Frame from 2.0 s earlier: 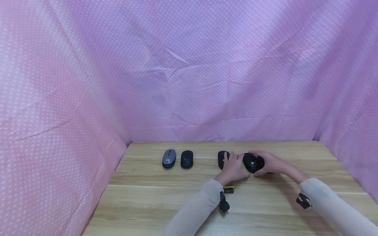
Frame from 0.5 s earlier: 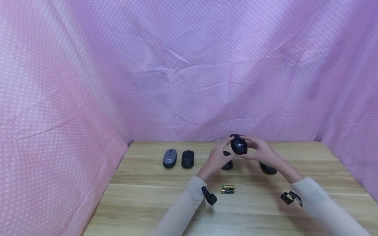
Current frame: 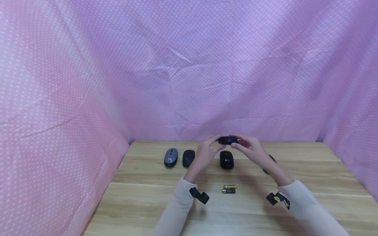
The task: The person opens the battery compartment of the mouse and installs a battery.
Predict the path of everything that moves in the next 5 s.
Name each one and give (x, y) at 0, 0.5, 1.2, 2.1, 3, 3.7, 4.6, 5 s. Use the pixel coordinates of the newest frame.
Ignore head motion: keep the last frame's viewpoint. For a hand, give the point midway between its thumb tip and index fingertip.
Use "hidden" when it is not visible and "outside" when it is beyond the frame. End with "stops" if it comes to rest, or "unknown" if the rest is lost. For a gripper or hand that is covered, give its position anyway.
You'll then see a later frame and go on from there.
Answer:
black wireless mouse: (228, 140) (223, 145) (220, 147) (218, 146) (219, 149) (216, 149) (209, 144) (209, 145)
black battery cover: hidden (224, 137) (221, 138) (220, 137) (220, 137) (228, 136) (220, 165) (217, 171)
left hand: (225, 141) (219, 140) (215, 141) (214, 140) (214, 143) (212, 142) (204, 138) (204, 138)
right hand: (231, 141) (228, 138) (223, 140) (221, 140) (221, 140) (231, 139) (223, 167) (219, 173)

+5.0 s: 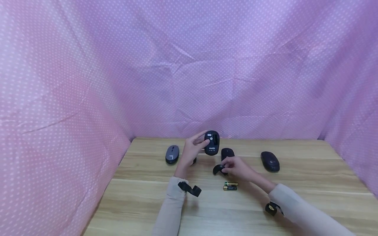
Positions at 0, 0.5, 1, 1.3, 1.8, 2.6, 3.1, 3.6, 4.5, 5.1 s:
gold and green AA battery: (231, 184) (231, 184) (231, 184) (231, 184) (231, 184) (231, 184) (230, 181) (230, 179) (226, 149) (223, 140)
right hand: (220, 170) (220, 171) (220, 171) (220, 172) (220, 172) (228, 181) (228, 181) (229, 181) (226, 150) (224, 140)

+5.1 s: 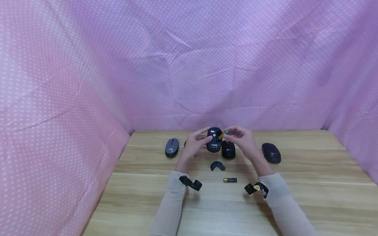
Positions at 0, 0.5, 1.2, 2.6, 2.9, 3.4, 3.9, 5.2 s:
gold and green AA battery: (223, 134) (222, 136) (222, 138) (223, 141) (223, 140) (224, 142) (220, 141) (212, 137)
right hand: (224, 134) (223, 134) (222, 134) (223, 134) (222, 134) (223, 135) (220, 137) (220, 169)

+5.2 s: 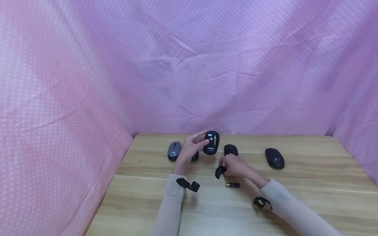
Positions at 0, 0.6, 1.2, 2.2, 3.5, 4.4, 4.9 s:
black battery cover: (220, 171) (220, 163) (224, 132) (221, 132) (217, 133) stops
right hand: (223, 173) (222, 165) (225, 135) (221, 136) (218, 135) (220, 136) (221, 141)

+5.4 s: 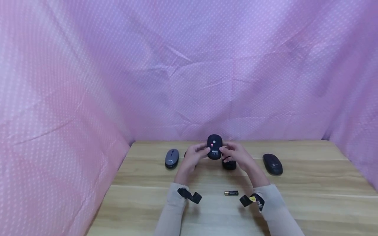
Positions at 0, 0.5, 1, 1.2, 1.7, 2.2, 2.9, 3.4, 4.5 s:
black wireless mouse: (214, 147) (215, 146) (215, 144) (215, 141) (220, 141) (235, 149) (245, 157) (245, 158) (246, 161)
left hand: (209, 147) (209, 147) (211, 145) (211, 144) (218, 143) (235, 150) (244, 159) (244, 160) (247, 163)
right hand: (219, 147) (219, 147) (219, 145) (219, 143) (224, 143) (238, 151) (247, 161) (247, 161) (248, 164)

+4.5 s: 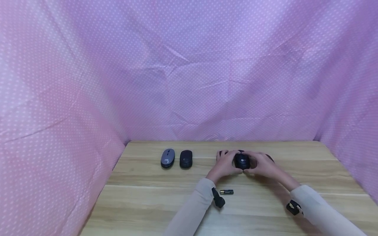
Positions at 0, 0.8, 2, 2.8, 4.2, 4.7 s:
dark gray-black wireless mouse: (268, 160) (268, 160) (269, 164) (265, 166) (229, 142) (219, 146)
left hand: (242, 162) (241, 163) (262, 166) (263, 168) (227, 141) (216, 139)
right hand: (244, 163) (243, 164) (267, 167) (266, 168) (230, 143) (222, 139)

